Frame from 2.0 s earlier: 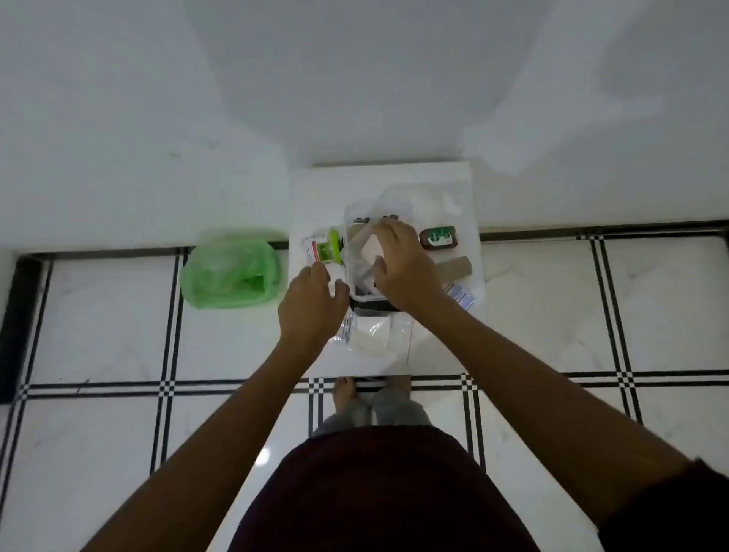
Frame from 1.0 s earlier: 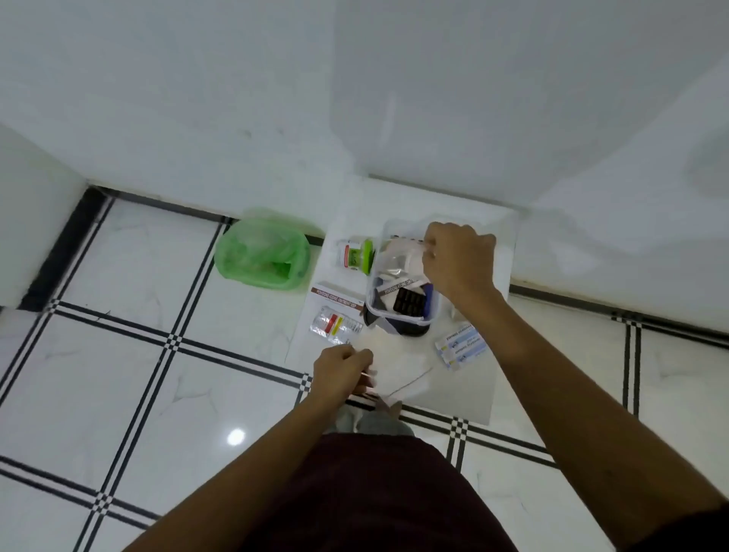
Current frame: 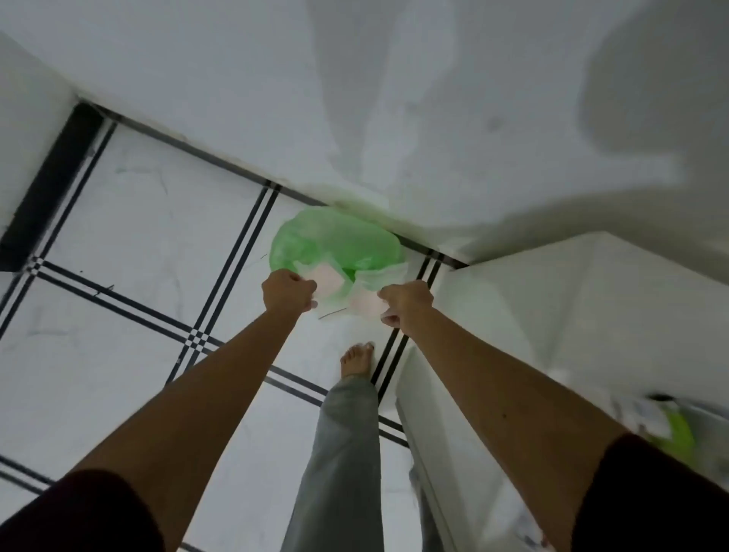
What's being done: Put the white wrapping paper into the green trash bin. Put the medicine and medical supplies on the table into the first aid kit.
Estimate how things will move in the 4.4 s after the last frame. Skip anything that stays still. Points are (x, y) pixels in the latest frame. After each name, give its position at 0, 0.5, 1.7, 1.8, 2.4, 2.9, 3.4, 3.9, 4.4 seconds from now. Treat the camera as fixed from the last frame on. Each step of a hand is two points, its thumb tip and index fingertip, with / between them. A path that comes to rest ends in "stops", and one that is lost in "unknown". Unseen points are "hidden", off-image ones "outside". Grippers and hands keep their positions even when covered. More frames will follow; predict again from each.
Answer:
white wrapping paper in clear plastic: (325, 280) (326, 265) stops
white wrapping paper in clear plastic: (371, 296) (354, 273) (361, 282) stops
white jar with green cap: (658, 426) (658, 426) (658, 426) (658, 426) (658, 426) (628, 436) (629, 422) outside outside
long white and red ointment box: hidden hidden hidden hidden (605, 518) (575, 472) (582, 470) (628, 468) outside
left hand: (309, 286)/(308, 289) (307, 280)/(304, 282) outside outside (605, 534)/(612, 494) (581, 503)/(581, 464) (588, 503)/(586, 466) (631, 512)/(638, 473) outside
right hand: (380, 297)/(390, 296) (358, 294)/(368, 295) outside outside outside (660, 443)/(637, 424) (655, 451)/(656, 420) outside outside

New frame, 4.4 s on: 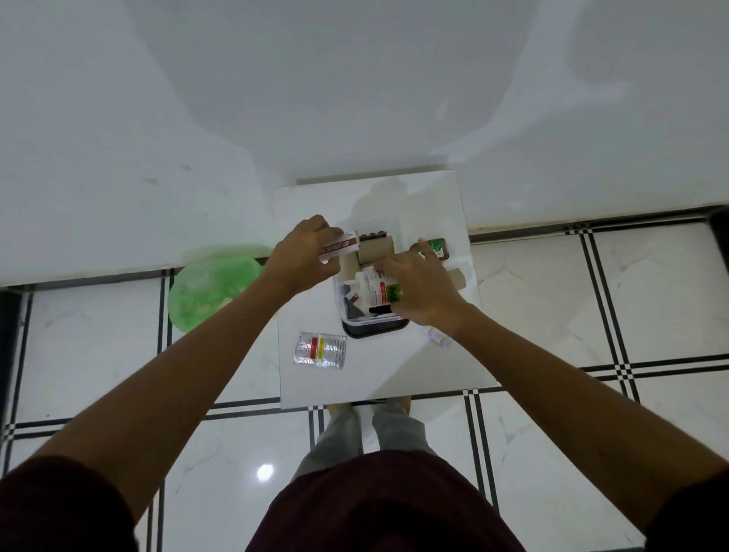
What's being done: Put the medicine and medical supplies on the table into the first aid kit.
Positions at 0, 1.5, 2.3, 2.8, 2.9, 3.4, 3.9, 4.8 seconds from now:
white jar with green cap: (379, 288) (365, 298) stops
long white and red ointment box: (337, 246) (369, 257) (367, 259) (367, 259) (367, 259) (367, 259) (367, 259) hidden
silver blister pack with red and yellow stripes: (320, 349) (320, 349) (323, 351) (324, 359) (316, 358) (307, 272) (348, 245) (365, 254)
blue and white medicine strip: (439, 336) (439, 336) (449, 320) (451, 319) (453, 323) (447, 302) (394, 272) (394, 280)
left hand: (334, 261)/(337, 235) (339, 272)/(348, 263) (325, 375)/(313, 332) (316, 363)/(311, 357) (307, 362)/(307, 359) (299, 270)/(297, 270) (337, 239)/(333, 237) (359, 252)/(355, 247)
right hand: (392, 302)/(378, 272) (384, 308)/(380, 284) (431, 306)/(463, 331) (426, 318)/(456, 334) (431, 324)/(453, 338) (434, 308)/(452, 294) (390, 276)/(402, 269) (395, 287)/(399, 281)

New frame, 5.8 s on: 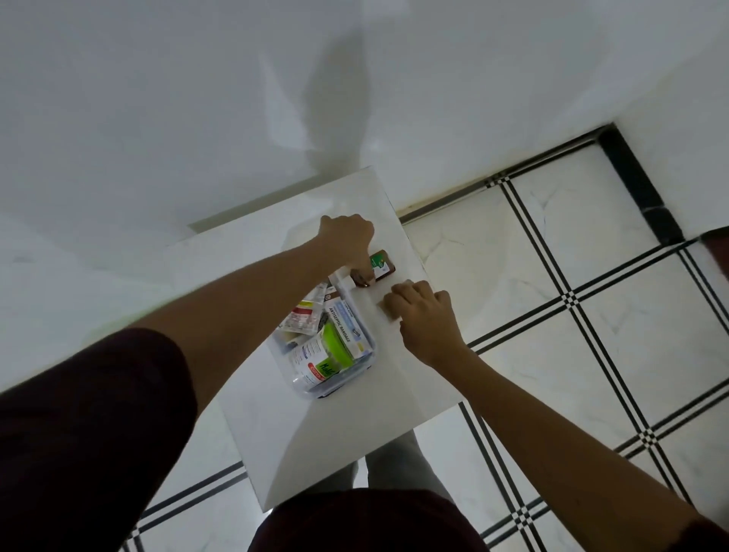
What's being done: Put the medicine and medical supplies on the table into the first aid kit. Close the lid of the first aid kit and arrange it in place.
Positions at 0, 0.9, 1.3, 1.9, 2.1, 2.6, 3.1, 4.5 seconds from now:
brown antiseptic bottle with green label: (375, 267) (322, 210) (290, 302) (282, 295) (283, 298) (286, 299) (294, 297) (294, 297)
tan bandage roll: (398, 302) (376, 296) (309, 305) (300, 306) (294, 311) (291, 324) (268, 387) (268, 387)
clear plastic first aid box: (320, 335) (320, 335) (320, 335) (320, 335) (320, 335) (320, 335) (320, 335) (279, 359)
black lid with first aid label: (329, 352) (329, 352) (329, 352) (329, 352) (329, 352) (329, 352) (329, 352) (342, 325)
left hand: (371, 279)/(354, 254) (338, 239)/(309, 231) (307, 325)/(274, 305) (290, 308)/(267, 300) (298, 302)/(271, 312) (278, 307)/(272, 291) (281, 325)/(275, 297) (238, 395)/(245, 370)
right hand: (413, 325)/(394, 305) (374, 307)/(384, 281) (313, 307)/(326, 275) (320, 286)/(330, 275) (322, 295)/(331, 283) (323, 301)/(326, 284) (324, 299)/(322, 278) (383, 333)/(386, 335)

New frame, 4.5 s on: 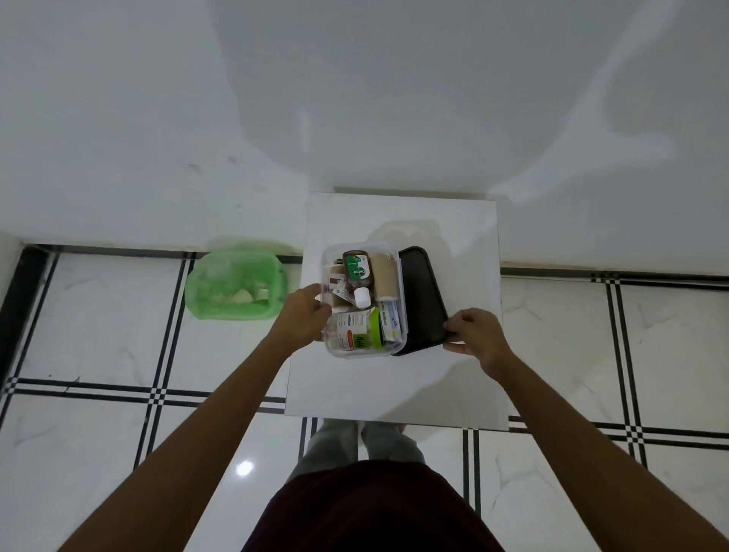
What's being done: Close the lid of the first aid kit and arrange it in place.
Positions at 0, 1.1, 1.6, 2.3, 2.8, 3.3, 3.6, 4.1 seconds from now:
clear plastic first aid box: (362, 299) (385, 304) (385, 304) (385, 304) (384, 304) (384, 302) stops
black lid with first aid label: (419, 300) (390, 292) (384, 301) (384, 296) (383, 299) (384, 299) (380, 294) (382, 292)
left hand: (322, 309)/(333, 296) (363, 295)/(353, 295) (357, 308)/(349, 300) (356, 309)/(347, 326) (357, 315)/(346, 327) (359, 305)/(341, 291) (342, 276)/(344, 297) (348, 277)/(346, 297)
right hand: (446, 326)/(448, 329) (362, 331)/(372, 315) (418, 322)/(422, 331) (416, 323)/(423, 333) (418, 325)/(422, 329) (411, 320)/(423, 316) (408, 310)/(418, 308) (421, 283)/(417, 305)

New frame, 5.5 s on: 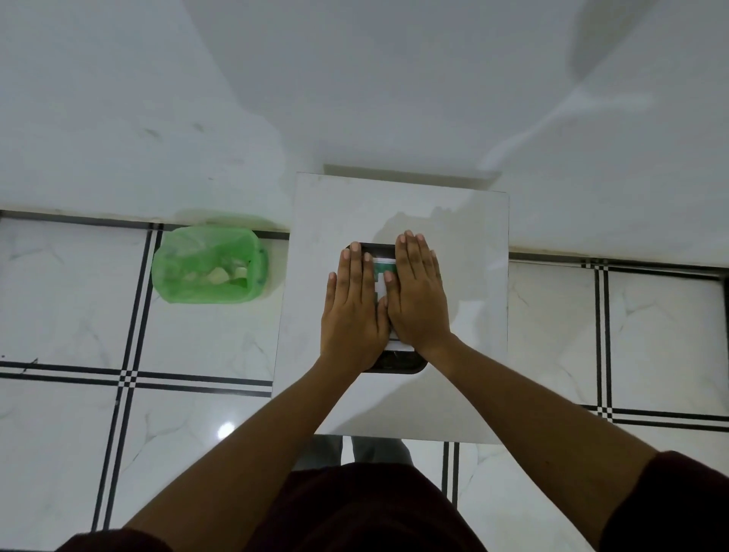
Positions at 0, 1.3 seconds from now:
right hand: (390, 275)/(402, 242) (398, 294)/(425, 260)

